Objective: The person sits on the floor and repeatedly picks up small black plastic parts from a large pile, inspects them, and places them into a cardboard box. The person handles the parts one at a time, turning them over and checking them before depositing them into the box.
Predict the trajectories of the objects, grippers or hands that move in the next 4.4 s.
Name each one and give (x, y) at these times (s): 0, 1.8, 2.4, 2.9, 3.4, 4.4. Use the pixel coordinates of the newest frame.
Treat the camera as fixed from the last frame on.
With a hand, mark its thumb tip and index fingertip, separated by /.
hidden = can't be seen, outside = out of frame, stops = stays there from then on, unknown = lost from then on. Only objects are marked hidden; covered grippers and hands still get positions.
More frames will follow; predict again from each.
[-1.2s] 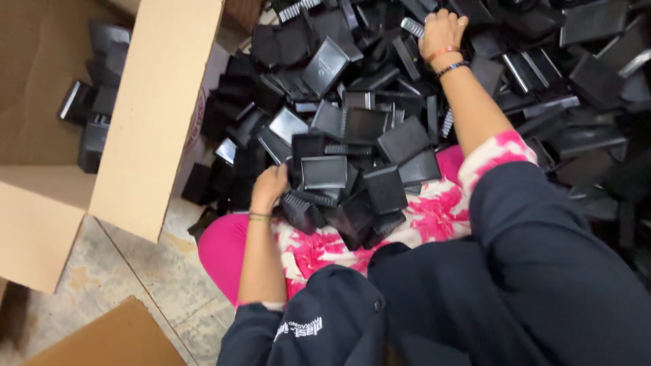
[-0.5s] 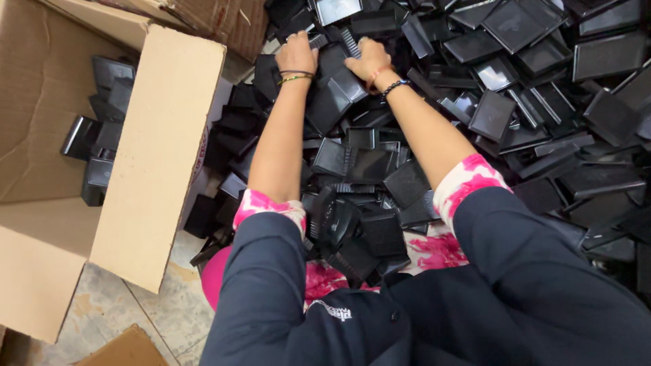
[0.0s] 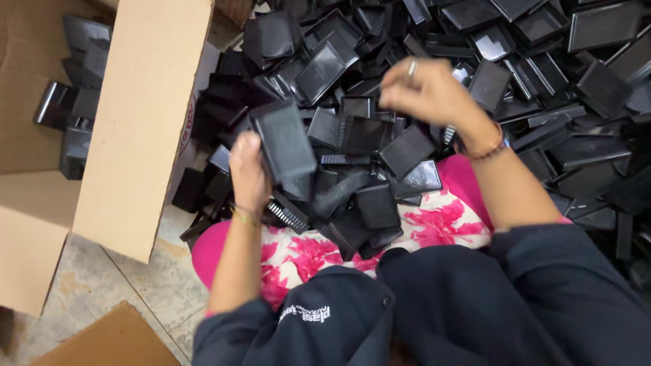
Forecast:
black plastic case half: (285, 140) (276, 196) (290, 184) (298, 196) (294, 203) hidden
black plastic case half: hidden (301, 125) (301, 181) (320, 195) (306, 204) hidden
left hand: (255, 134)/(266, 137) (228, 180)/(262, 163) (266, 167)/(286, 148) (264, 190)/(289, 161) (305, 206)/(282, 172) (138, 150)/(76, 168)
right hand: (384, 102)/(387, 83) (303, 117)/(304, 96) (316, 209)/(306, 182) (323, 216)/(318, 179) (312, 234)/(306, 200) (351, 123)/(342, 85)

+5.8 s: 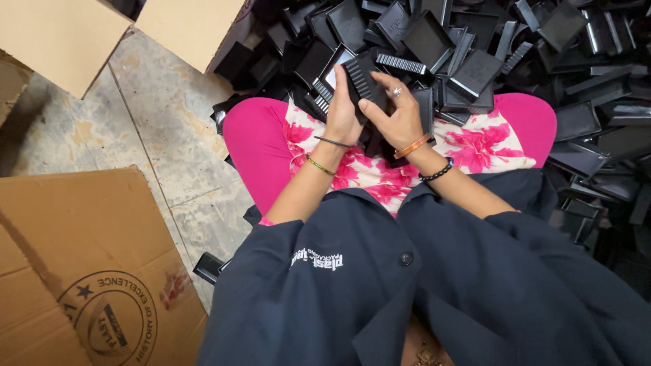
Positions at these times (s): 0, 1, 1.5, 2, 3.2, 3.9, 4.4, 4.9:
black plastic case half: (352, 91) (358, 94) (359, 107) hidden hidden hidden hidden hidden
black plastic case half: hidden hidden hidden (396, 23) (357, 80) (358, 86) (367, 92) hidden
black plastic case half: hidden hidden hidden hidden (338, 86) (347, 92) (364, 104) hidden
left hand: (335, 67)/(367, 65) (343, 72)/(357, 56) (355, 92)/(345, 80) (266, 8)/outside (313, 64)/(341, 50) (319, 60)/(348, 54) (347, 83)/(346, 80) outside
right hand: (364, 104)/(375, 74) (365, 112)/(375, 81) (371, 121)/(374, 102) (397, 44)/(410, 8) (357, 103)/(369, 71) (355, 120)/(365, 82) (380, 107)/(377, 96) (400, 68)/(409, 51)

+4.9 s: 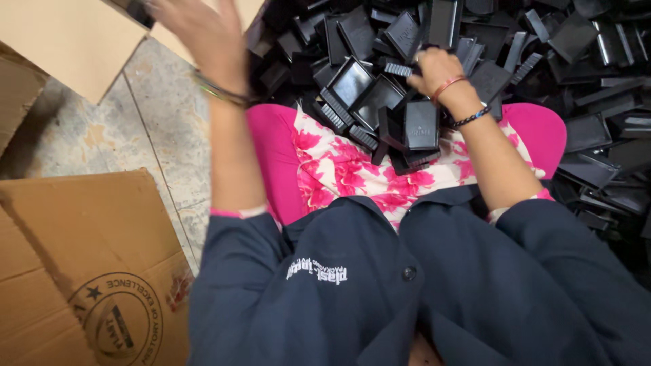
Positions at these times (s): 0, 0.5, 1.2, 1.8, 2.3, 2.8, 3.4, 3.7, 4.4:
black plastic case half: (403, 70) (432, 85) (374, 80) (367, 95) (362, 105) hidden hidden hidden hidden
black plastic case half: hidden hidden (348, 94) (356, 100) (359, 115) hidden hidden hidden hidden
black plastic case half: hidden hidden hidden hidden hidden (383, 72) (399, 111) (383, 103) (380, 74)
black plastic case half: hidden hidden hidden hidden hidden hidden (318, 27) (322, 46) (337, 90)
left hand: outside (300, 74)/(279, 68) (330, 69)/(335, 71) (332, 71)/(358, 61) (350, 91)/(344, 88) unknown
right hand: (408, 77)/(417, 61) (434, 108)/(443, 90) (364, 107)/(382, 69) (361, 113)/(372, 82) (371, 126)/(373, 110) (383, 82)/(389, 65) (411, 147)/(414, 124) (373, 127)/(397, 118) (374, 94)/(384, 61)

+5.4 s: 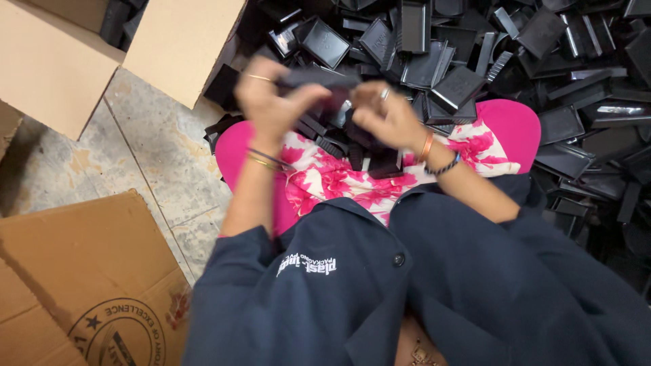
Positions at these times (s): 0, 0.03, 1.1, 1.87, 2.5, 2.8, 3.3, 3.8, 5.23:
black plastic case half: (317, 81) (294, 57) hidden hidden hidden hidden hidden hidden hidden
black plastic case half: (317, 93) (296, 66) hidden hidden hidden hidden hidden hidden hidden
black plastic case half: hidden hidden (454, 91) (378, 73) (361, 83) (321, 72) hidden hidden hidden
black plastic case half: hidden hidden (432, 54) (352, 88) (353, 91) (320, 84) hidden hidden hidden
black plastic case half: hidden hidden hidden hidden (454, 84) (454, 84) (449, 86) (453, 135) (345, 95)
black plastic case half: hidden hidden hidden hidden hidden hidden hidden (483, 44) (337, 100)
left hand: (316, 90)/(277, 81) (296, 76)/(249, 66) (437, 52)/(418, 37) (327, 63)/(358, 51) (329, 66)/(346, 68) (307, 77)/(281, 69) (351, 53)/(344, 30) (492, 55)/(478, 31) (312, 65)/(345, 73)
right hand: (361, 111)/(362, 92) (368, 95)/(371, 77) (437, 100)/(476, 84) (374, 95)/(387, 62) (362, 119)/(376, 90) (373, 112)/(381, 92) (417, 84)/(455, 61) (444, 157)/(461, 127) (352, 124)/(357, 89)

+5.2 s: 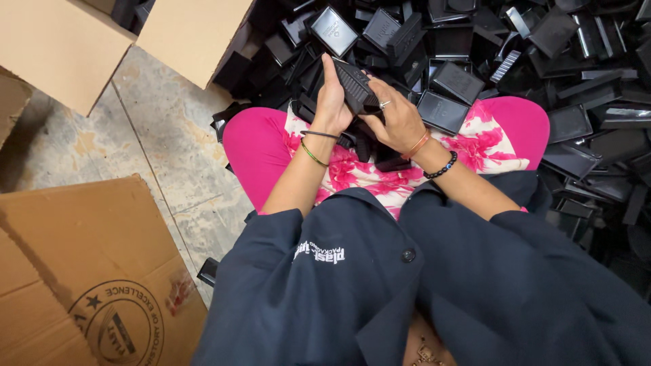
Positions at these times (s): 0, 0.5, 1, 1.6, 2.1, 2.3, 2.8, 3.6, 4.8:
black plastic case half: (406, 37) (406, 37) (406, 37) (406, 37) (409, 36) (405, 40) (438, 77) (370, 71) (294, 29)
black plastic case half: (334, 30) (334, 30) (334, 30) (334, 30) (334, 30) (334, 30) (338, 20) (355, 82) (295, 41)
left hand: (324, 56)/(356, 65) (330, 59)/(348, 49) (327, 56)/(353, 50) (334, 69)/(344, 75) outside (299, 30)/(290, 20) (354, 6)/outside (339, 48)/(366, 48) (287, 42)/(254, 38)
right hand: (363, 116)/(370, 80) (361, 113)/(372, 75) (363, 108)/(370, 74) (361, 118)/(371, 95) (390, 51)/(423, 22) (393, 63)/(419, 26) (412, 84)/(450, 59) (368, 99)/(374, 64) (383, 71)/(387, 63)

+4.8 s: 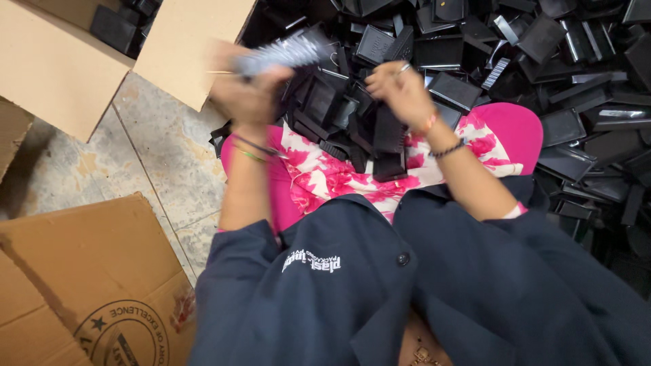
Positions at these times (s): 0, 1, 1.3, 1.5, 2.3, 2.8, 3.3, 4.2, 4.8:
black plastic case half: hidden (417, 49) (370, 65) (372, 81) (344, 80) hidden hidden hidden hidden
black plastic case half: hidden (378, 39) (358, 78) (361, 87) (341, 91) hidden hidden hidden hidden
black plastic case half: (438, 53) (438, 53) (438, 53) (438, 53) (438, 53) (433, 46) (435, 81) (358, 74) (353, 105)
black plastic case half: hidden hidden hidden hidden hidden hidden outside (348, 94) (344, 108)
left hand: (279, 63)/(247, 59) outside (349, 50)/(369, 46) (346, 50)/(364, 43) (337, 80)/(308, 76) (287, 21)/(274, 9) (366, 2)/outside (333, 73)/(349, 58) (330, 80)/(337, 79)
right hand: (376, 83)/(380, 73) (411, 81)/(425, 51) (373, 92)/(378, 60) (374, 103)/(378, 70) (374, 111)/(375, 97) (437, 52)/(437, 38) (414, 99)/(426, 79) (363, 95)/(367, 69) (360, 127)/(367, 100)

